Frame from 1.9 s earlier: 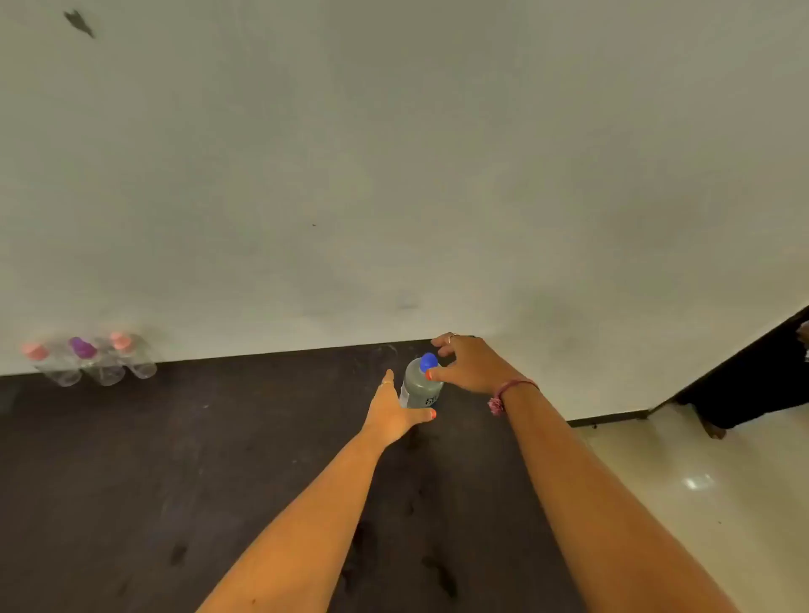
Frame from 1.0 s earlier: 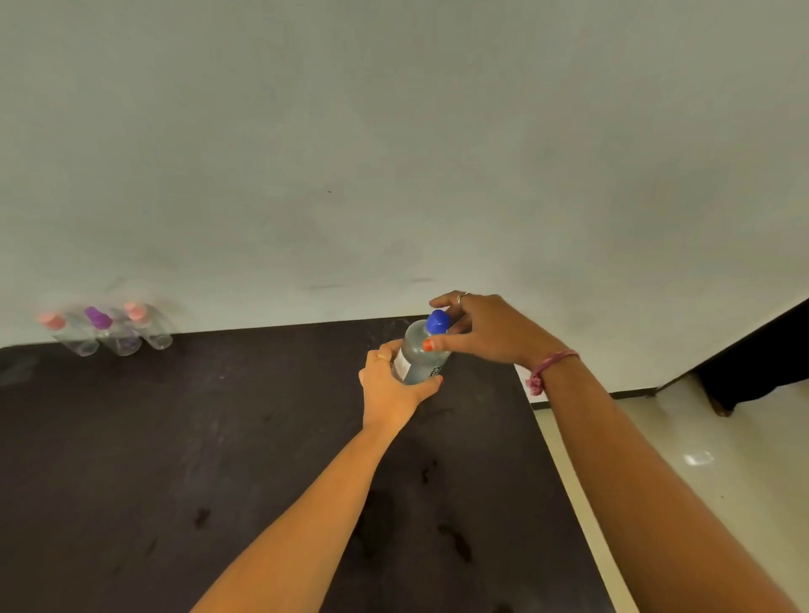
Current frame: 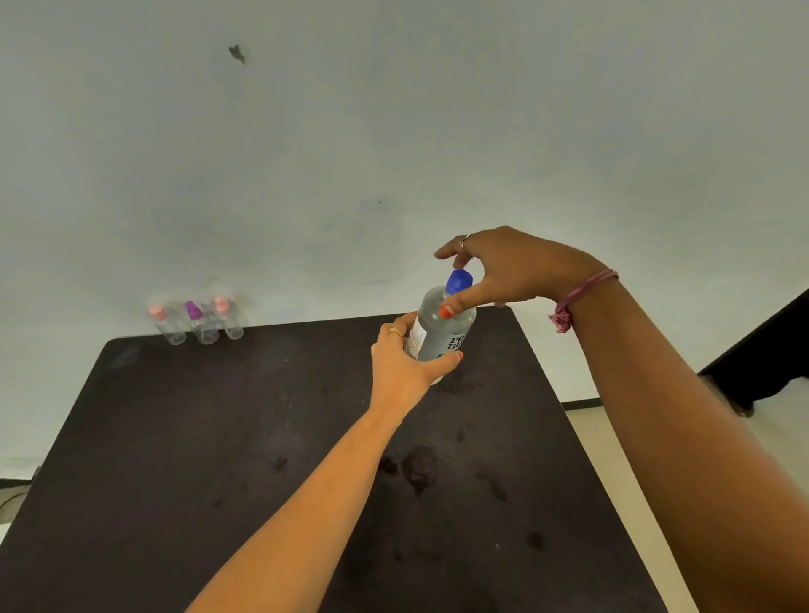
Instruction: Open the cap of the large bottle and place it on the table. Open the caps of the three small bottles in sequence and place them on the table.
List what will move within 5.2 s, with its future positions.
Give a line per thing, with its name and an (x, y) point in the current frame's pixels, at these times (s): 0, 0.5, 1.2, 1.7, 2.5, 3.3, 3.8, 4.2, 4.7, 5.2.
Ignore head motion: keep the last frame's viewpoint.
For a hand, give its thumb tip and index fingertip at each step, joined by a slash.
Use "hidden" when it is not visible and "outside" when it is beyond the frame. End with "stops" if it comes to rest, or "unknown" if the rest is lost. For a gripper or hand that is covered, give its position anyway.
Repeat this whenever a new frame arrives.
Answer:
large clear labeled bottle: (441, 326) (429, 334) (415, 387) (446, 436) (435, 448) (417, 453) stops
blue bottle cap: (459, 282) (448, 288) (475, 383) (481, 468) (472, 481) hidden hidden hidden hidden hidden
slim clear spray bottle: (231, 325) (231, 325) (231, 325) (231, 325) (231, 325) (231, 325) (231, 325) (229, 325) (239, 335) (209, 350)
pink spray cap with tube: (222, 305) (222, 305) (222, 305) (222, 305) (222, 305) (222, 305) (222, 305) (219, 306) (238, 318) (215, 319)
left hand: (458, 350)/(418, 313) (449, 357)/(408, 316) (433, 412)/(401, 366) (451, 468)/(437, 421) (438, 484)/(418, 427) (243, 409)/(237, 376) (151, 371)/(154, 353) (134, 365)/(140, 348) (147, 373)/(154, 355) (193, 363)/(172, 329)
right hand: (439, 306)/(435, 262) (435, 303)/(430, 279) (463, 386)/(476, 370) (476, 479)/(479, 454) (471, 500)/(473, 458) (349, 367)/(341, 354) (234, 340)/(234, 321) (217, 320)/(210, 301) (229, 312)/(229, 312) (202, 317)/(200, 308)

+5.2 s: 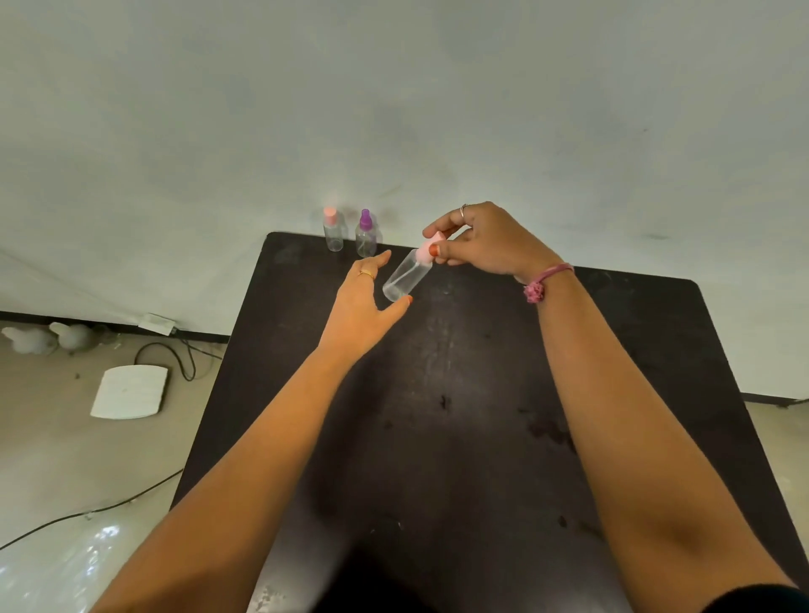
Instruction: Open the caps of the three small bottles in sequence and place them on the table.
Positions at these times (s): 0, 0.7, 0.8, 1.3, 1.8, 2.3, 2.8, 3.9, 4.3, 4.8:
slim clear spray bottle: (404, 277) (443, 283) (449, 283) (476, 286) (496, 293) (515, 307) (517, 316) (492, 407) (488, 425) (482, 428)
pink spray cap with tube: (430, 248) (491, 244) (500, 243) (536, 251) (563, 261) (594, 270) (615, 284) (544, 419) (516, 452) (509, 449)
left hand: (409, 295)/(385, 250) (459, 299)/(438, 256) (465, 299)/(443, 255) (496, 310)/(467, 258) (520, 320)/(491, 267) (534, 330)/(508, 280) (526, 343)/(507, 291) (501, 425)/(489, 400) (493, 444)/(485, 416) (484, 450)/(471, 403)
right hand: (434, 247)/(427, 234) (467, 261)/(469, 253) (474, 261)/(476, 253) (521, 278)/(507, 224) (546, 287)/(534, 253) (554, 288)/(558, 277) (600, 310)/(576, 295) (540, 412)/(538, 416) (515, 450)/(515, 448) (508, 445)/(512, 444)

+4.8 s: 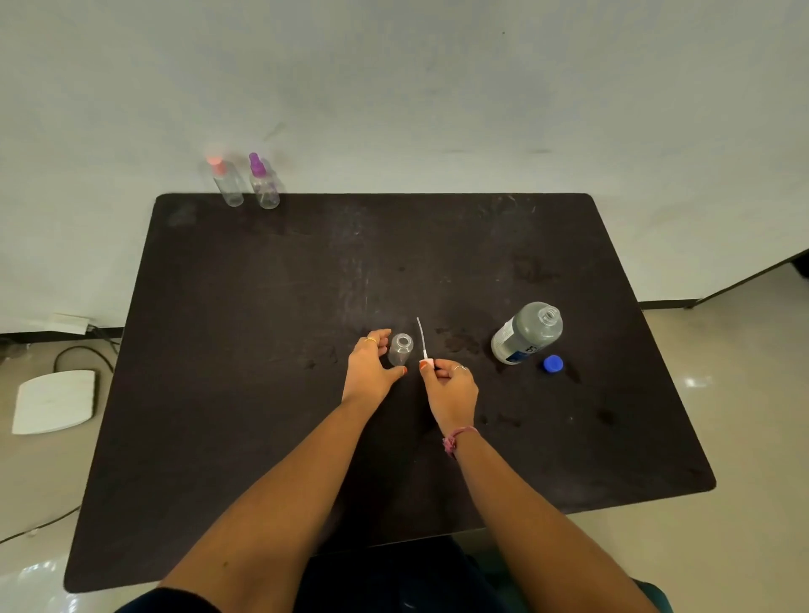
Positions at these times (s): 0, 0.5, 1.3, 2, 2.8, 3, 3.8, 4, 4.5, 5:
pink spray cap with tube: (427, 364) (411, 374) stops
rounded clear spray bottle: (265, 191) (265, 191) (265, 191) (267, 196) (224, 191) (227, 194) (288, 220) (288, 216) (284, 215) (288, 225)
purple spray cap with tube: (257, 166) (257, 166) (257, 166) (272, 172) (246, 132) (246, 133) (319, 156) (304, 166) (306, 160) (316, 171)
left hand: (404, 368)/(388, 329) (334, 329)/(328, 300) (210, 226)/(202, 212) (210, 240)/(205, 231) (247, 201)/(208, 166) (251, 208)/(215, 175) (300, 245)/(276, 201) (303, 242)/(275, 198) (301, 241)/(270, 198) (302, 250)/(273, 204)
right hand: (425, 360)/(432, 360) (443, 305)/(441, 301) (276, 161)/(273, 149) (271, 166)/(270, 163) (224, 152)/(234, 144) (228, 158)/(232, 147) (272, 184)/(296, 172) (274, 190)/(267, 137) (285, 183)/(277, 157) (284, 199)/(282, 167)

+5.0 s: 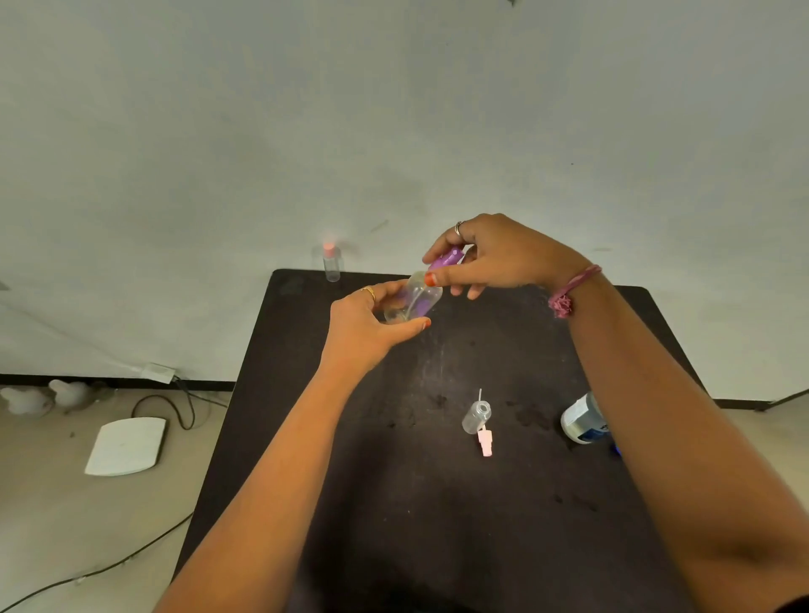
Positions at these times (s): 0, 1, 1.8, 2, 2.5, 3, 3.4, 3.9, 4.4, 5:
rounded clear spray bottle: (415, 298) (391, 354) (409, 406) stops
purple spray cap with tube: (447, 260) (432, 349) (433, 430) stops
slim clear small bottle: (331, 267) (331, 267) (331, 267) (331, 267) (331, 267) (331, 267) (331, 267) (328, 264) (332, 286) (346, 300)
pink screw cap: (330, 249) (330, 249) (330, 249) (330, 249) (330, 249) (330, 249) (330, 249) (328, 245) (345, 271) (365, 270)
left hand: (427, 318)/(403, 282) (409, 372)/(390, 346) (414, 421)/(402, 398) (413, 425)/(401, 399) (379, 431)/(376, 388) (332, 348)/(326, 325) (310, 310)/(305, 292) (304, 317)/(298, 299) (312, 314)/(304, 294) (355, 314)/(338, 284)
right hand: (428, 279)/(422, 257) (422, 352)/(428, 339) (431, 424)/(432, 425) (430, 424)/(431, 428) (432, 424)/(443, 415) (416, 318)/(416, 307) (350, 271)/(346, 258) (338, 264)/(322, 242) (342, 268)/(341, 261) (363, 269)/(359, 263)

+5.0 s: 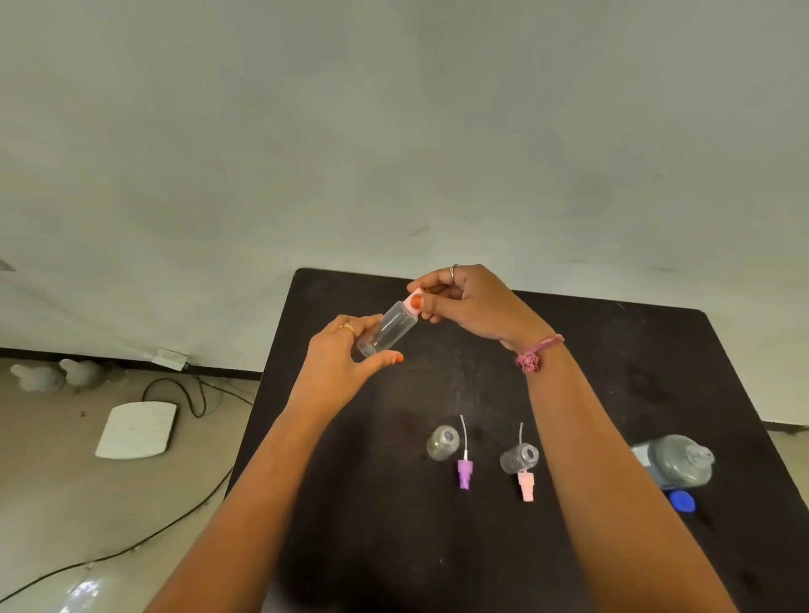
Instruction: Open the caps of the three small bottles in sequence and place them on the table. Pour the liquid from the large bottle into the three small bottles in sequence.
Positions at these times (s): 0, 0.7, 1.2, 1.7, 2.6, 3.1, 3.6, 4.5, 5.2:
slim clear small bottle: (387, 330) (445, 360) (452, 369) (451, 387) (398, 384) (369, 417) (375, 442) (376, 450) (376, 450)
pink screw cap: (415, 301) (483, 323) (500, 341) (488, 359) (466, 354) (397, 454) (398, 480) stops
left hand: (399, 351)/(379, 310) (455, 380)/(428, 337) (469, 395)/(438, 354) (458, 415)/(455, 382) (410, 412)/(393, 381) (382, 437)/(361, 410) (382, 460)/(368, 432) (342, 464)/(344, 420) (516, 473)/(493, 426)
right hand: (414, 302)/(407, 291) (471, 333)/(472, 316) (490, 362)/(472, 315) (498, 366)/(465, 352) (457, 373)/(451, 344) (392, 462)/(395, 434) (393, 490)/(398, 470) (449, 525)/(451, 500) (648, 525)/(680, 512)

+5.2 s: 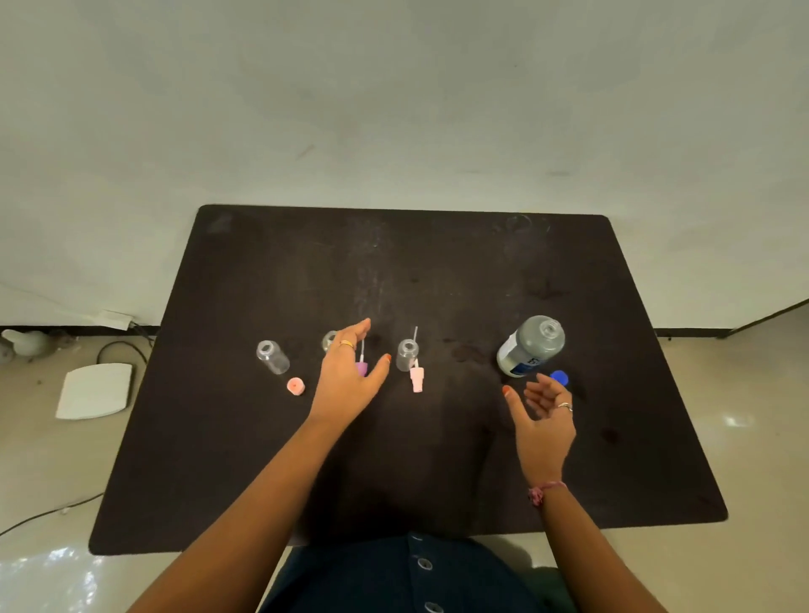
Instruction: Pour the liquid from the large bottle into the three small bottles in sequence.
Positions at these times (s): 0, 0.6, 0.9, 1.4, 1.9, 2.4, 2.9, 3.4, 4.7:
large clear labeled bottle: (530, 348) (556, 345) (566, 346) (611, 311) (722, 227) (804, 118) outside outside outside
slim clear spray bottle: (406, 355) (409, 354) (410, 351) (469, 294) (573, 214) (677, 138) (720, 83) (721, 74) (706, 70)
left hand: (385, 356)/(367, 319) (417, 365)/(399, 337) (421, 360)/(402, 337) (480, 300)/(467, 273) (584, 227)/(569, 184) (687, 159)/(675, 103) (739, 100)/(707, 37) (742, 92)/(706, 25) (727, 89)/(692, 23)
right hand: (507, 390)/(535, 376) (514, 359)/(546, 327) (517, 359)/(544, 326) (544, 321)/(573, 279) (621, 243)/(666, 177) (685, 167)/(754, 62) (720, 118)/outside (749, 94)/outside (763, 63)/outside

